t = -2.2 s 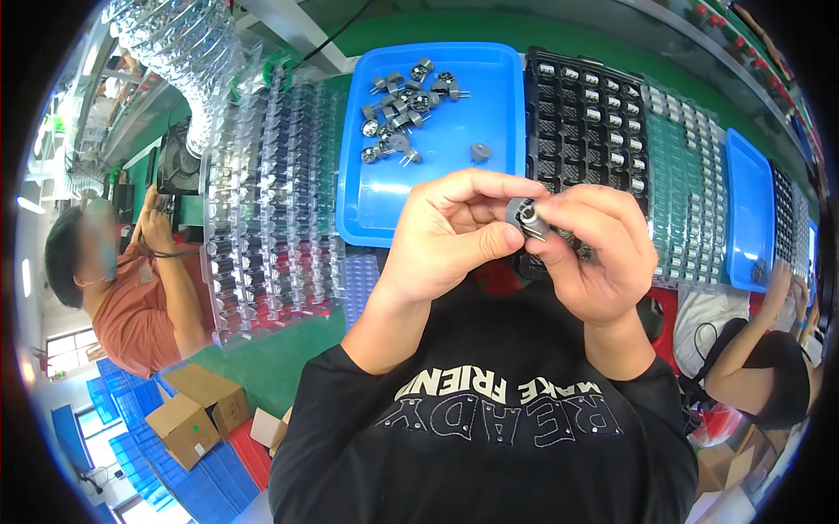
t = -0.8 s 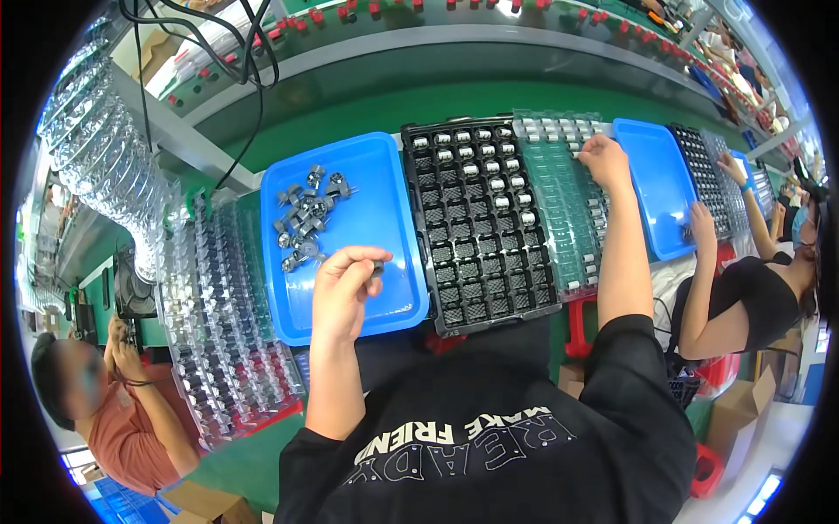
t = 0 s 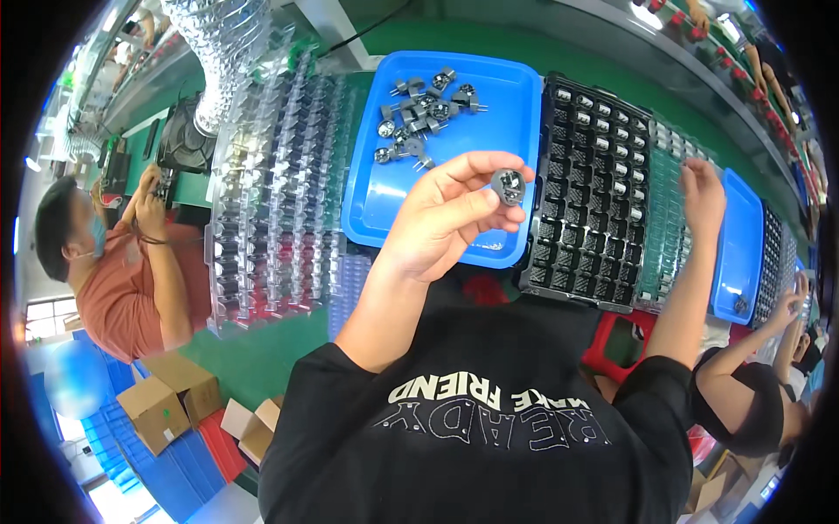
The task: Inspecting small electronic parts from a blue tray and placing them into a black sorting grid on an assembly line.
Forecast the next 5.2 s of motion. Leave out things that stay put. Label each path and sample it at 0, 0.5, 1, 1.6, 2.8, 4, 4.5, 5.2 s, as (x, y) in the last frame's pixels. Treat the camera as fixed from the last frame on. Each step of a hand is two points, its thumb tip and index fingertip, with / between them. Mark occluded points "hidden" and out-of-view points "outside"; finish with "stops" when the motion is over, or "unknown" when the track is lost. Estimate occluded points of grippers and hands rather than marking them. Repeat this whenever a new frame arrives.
grey two-pin plug part: (509, 186) (529, 202) (528, 212) (541, 239) hidden hidden hidden hidden
grey two-pin plug part: hidden hidden hidden hidden hidden (535, 206) (535, 216) (606, 171)
left hand: (495, 191)/(515, 160) (517, 214)/(528, 169) (515, 226)/(526, 185) (524, 247)/(547, 209) (436, 153)/(438, 143) (518, 215)/(534, 176) (520, 224)/(536, 186) (502, 227)/(508, 183)
right hand: (685, 171)/(685, 163) (533, 220)/(554, 192) (527, 233)/(548, 216) (545, 252)/(567, 236) (678, 165)/(689, 171) (535, 228)/(556, 196) (531, 244)/(550, 208) (623, 179)/(629, 177)

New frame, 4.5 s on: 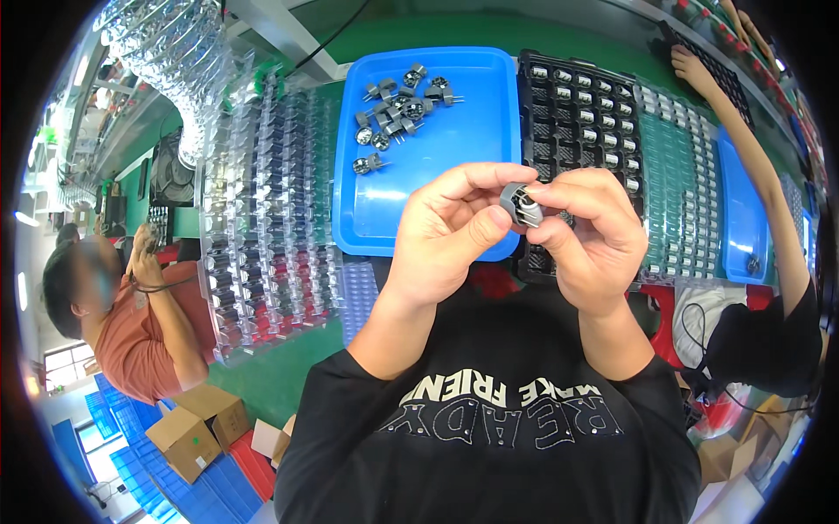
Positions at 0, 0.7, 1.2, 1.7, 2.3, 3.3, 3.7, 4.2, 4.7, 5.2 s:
grey two-pin plug part: (518, 203) (595, 142) (563, 84) (542, 88) stops
grey two-pin plug part: (442, 177) (442, 177) (480, 186) (438, 180) (443, 181) (522, 204) (520, 198) hidden hidden hidden
grey two-pin plug part: (367, 164) (367, 164) (367, 164) (367, 164) (367, 164) (367, 164) (367, 164) (372, 155) (377, 147) (428, 141)
left hand: (505, 213)/(519, 169) (495, 216)/(495, 170) (473, 199)/(481, 183) (448, 192)/(446, 164) (451, 195)/(448, 169) (514, 214)/(523, 168) (516, 213)/(518, 177) (384, 173)/(380, 148) (385, 151)/(380, 129) (405, 139)/(430, 122)
right hand: (521, 231)/(536, 192) (614, 149)/(620, 145) (571, 88)/(575, 83) (626, 89)/(635, 82) (644, 112)/(645, 108) (528, 221)/(539, 191) (532, 210)/(543, 197) (573, 110)/(573, 107) (681, 190)/(690, 188) (693, 195)/(693, 190)

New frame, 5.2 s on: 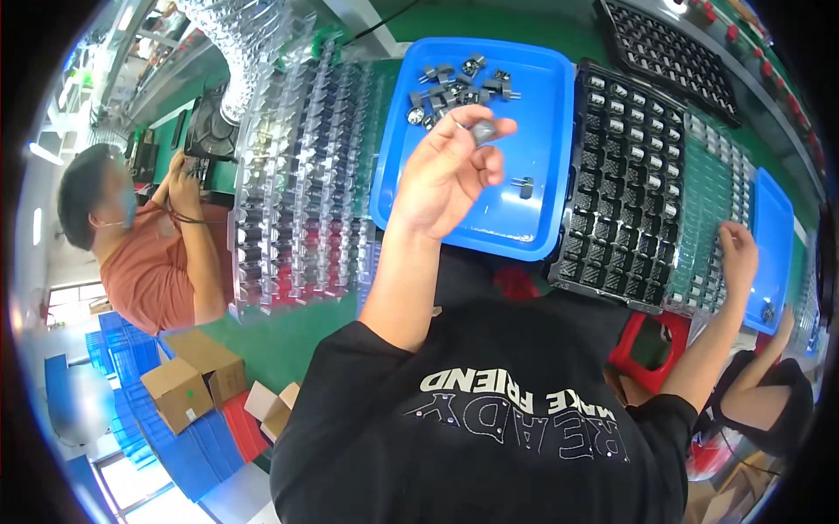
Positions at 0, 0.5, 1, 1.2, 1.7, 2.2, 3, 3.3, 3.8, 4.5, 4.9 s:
grey two-pin plug part: (482, 131) (539, 194) (564, 220) (564, 233) (586, 240) hidden hidden hidden hidden hidden hidden
grey two-pin plug part: (524, 187) (524, 187) (524, 187) (524, 187) (524, 187) (511, 182) (522, 180) (539, 190) (596, 221) (587, 231) (634, 168)
small silver metal insert: hidden (687, 215) (578, 225) (578, 235) (589, 240) hidden hidden hidden hidden hidden hidden
left hand: (460, 126)/(486, 113) (551, 214)/(554, 149) (571, 261)/(583, 182) (568, 279)/(580, 197) (576, 263)/(594, 214) (508, 196)/(515, 171) (500, 175)/(524, 156) (516, 176)/(540, 161) (575, 222)/(588, 186) (572, 239)/(582, 198) (514, 143)/(524, 106)
right hand: (723, 232)/(723, 227) (692, 225)/(696, 199) (573, 237)/(589, 208) (576, 245)/(588, 219) (601, 245)/(611, 238) (679, 218)/(686, 206) (719, 240)/(723, 234) (725, 243)/(725, 236) (597, 239)/(615, 212) (576, 248)/(599, 219) (645, 172)/(647, 172)

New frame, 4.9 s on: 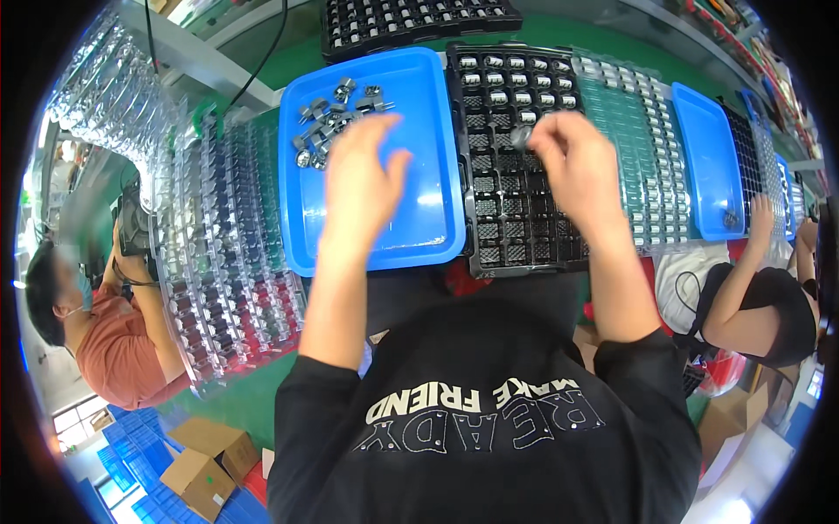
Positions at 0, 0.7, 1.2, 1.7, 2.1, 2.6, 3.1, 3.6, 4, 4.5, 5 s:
grey two-pin plug part: hidden hidden (350, 138) (372, 172) (405, 187) (455, 206) (455, 218) (483, 227) hidden hidden hidden
grey two-pin plug part: hidden hidden (415, 113) (415, 113) (415, 113) (415, 113) (415, 113) (415, 113) (400, 107) (378, 99) (371, 155)
left hand: (399, 155)/(398, 116) (377, 107)/(362, 96) (353, 151)/(348, 126) (380, 184)/(371, 154) (405, 209)/(397, 163) (441, 222)/(461, 167) (448, 233)/(458, 186) (468, 232)/(459, 186) (423, 117)/(417, 91) (374, 101)/(368, 80) (364, 160)/(372, 128)
right hand: (540, 135)/(542, 134) (459, 93)/(465, 87) (573, 137)/(583, 119) (650, 188)/(652, 186) (655, 175)/(653, 168) (470, 227)/(481, 191) (464, 235)/(473, 205) (507, 233)/(517, 223) (549, 139)/(549, 135) (643, 192)/(654, 182) (660, 203)/(659, 197)

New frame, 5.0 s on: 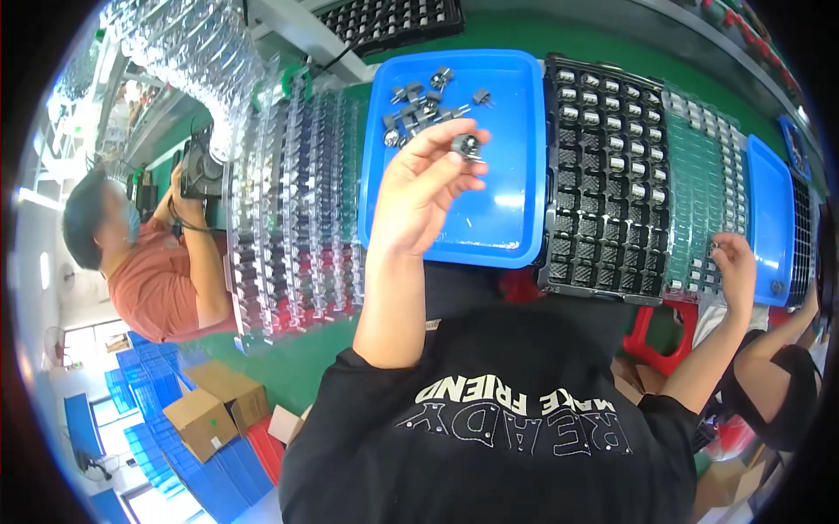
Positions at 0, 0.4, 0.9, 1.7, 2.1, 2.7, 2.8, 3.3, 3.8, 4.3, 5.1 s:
grey two-pin plug part: (465, 147) (544, 195) (543, 208) (582, 214) hidden hidden hidden hidden hidden hidden hidden
grey two-pin plug part: (481, 97) (481, 97) (481, 97) (481, 97) (473, 89) (450, 170) (448, 182) (516, 187) (537, 230) (548, 241) hidden
small silver metal insert: (714, 245) (642, 221) (554, 208) hidden hidden hidden hidden hidden hidden hidden hidden
small silver metal insert: hidden hidden hidden hidden hidden hidden hidden (585, 202) (544, 228) hidden hidden
left hand: (457, 151)/(468, 120) (530, 197)/(546, 165) (531, 217)/(546, 175) (553, 209)/(552, 168) (471, 100)/(466, 82) (454, 175)/(456, 151) (453, 186)/(458, 156) (506, 197)/(514, 157) (505, 185)/(555, 221) (534, 199)/(562, 231) (446, 104)/(441, 94)
right hand: (717, 249)/(717, 242) (643, 229)/(655, 203) (547, 229)/(565, 198) (607, 226)/(615, 219) (635, 216)/(634, 206) (682, 123)/(684, 121) (683, 126)/(684, 122) (590, 212)/(597, 185) (535, 259)/(549, 222) (543, 259)/(564, 229) (597, 140)/(592, 133)

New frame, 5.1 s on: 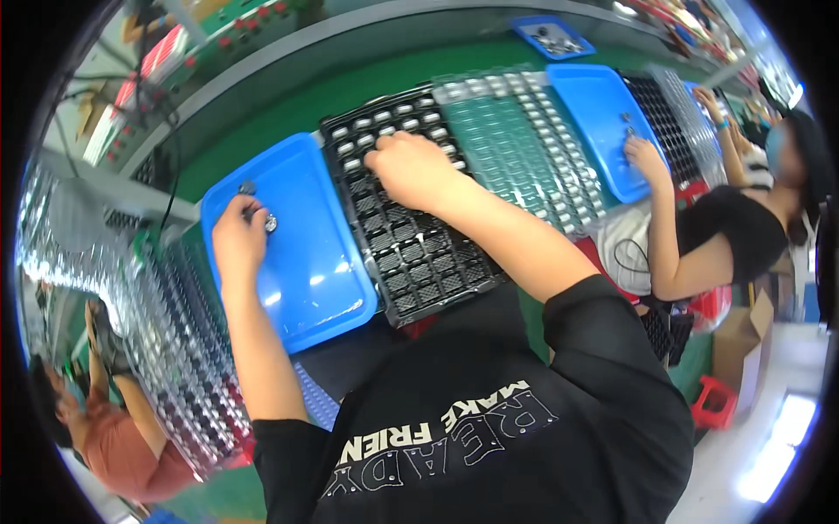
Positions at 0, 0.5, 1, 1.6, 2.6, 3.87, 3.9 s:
grey two-pin plug part: hidden (262, 259) (269, 265) (365, 248) (343, 288) hidden hidden
small silver metal insert: hidden hidden hidden (406, 224) (350, 282) hidden hidden
left hand: (258, 214)/(252, 207) (272, 263)/(263, 229) (270, 270)/(259, 248) (354, 257)/(362, 223) (343, 305)/(320, 265) (264, 227)/(253, 212) (264, 229)/(254, 212)
right hand: (387, 172)/(381, 169) (531, 121)/(541, 109) (524, 112)/(523, 106) (413, 233)/(406, 207) (355, 305)/(354, 273) (525, 122)/(540, 115) (526, 123)/(540, 116)

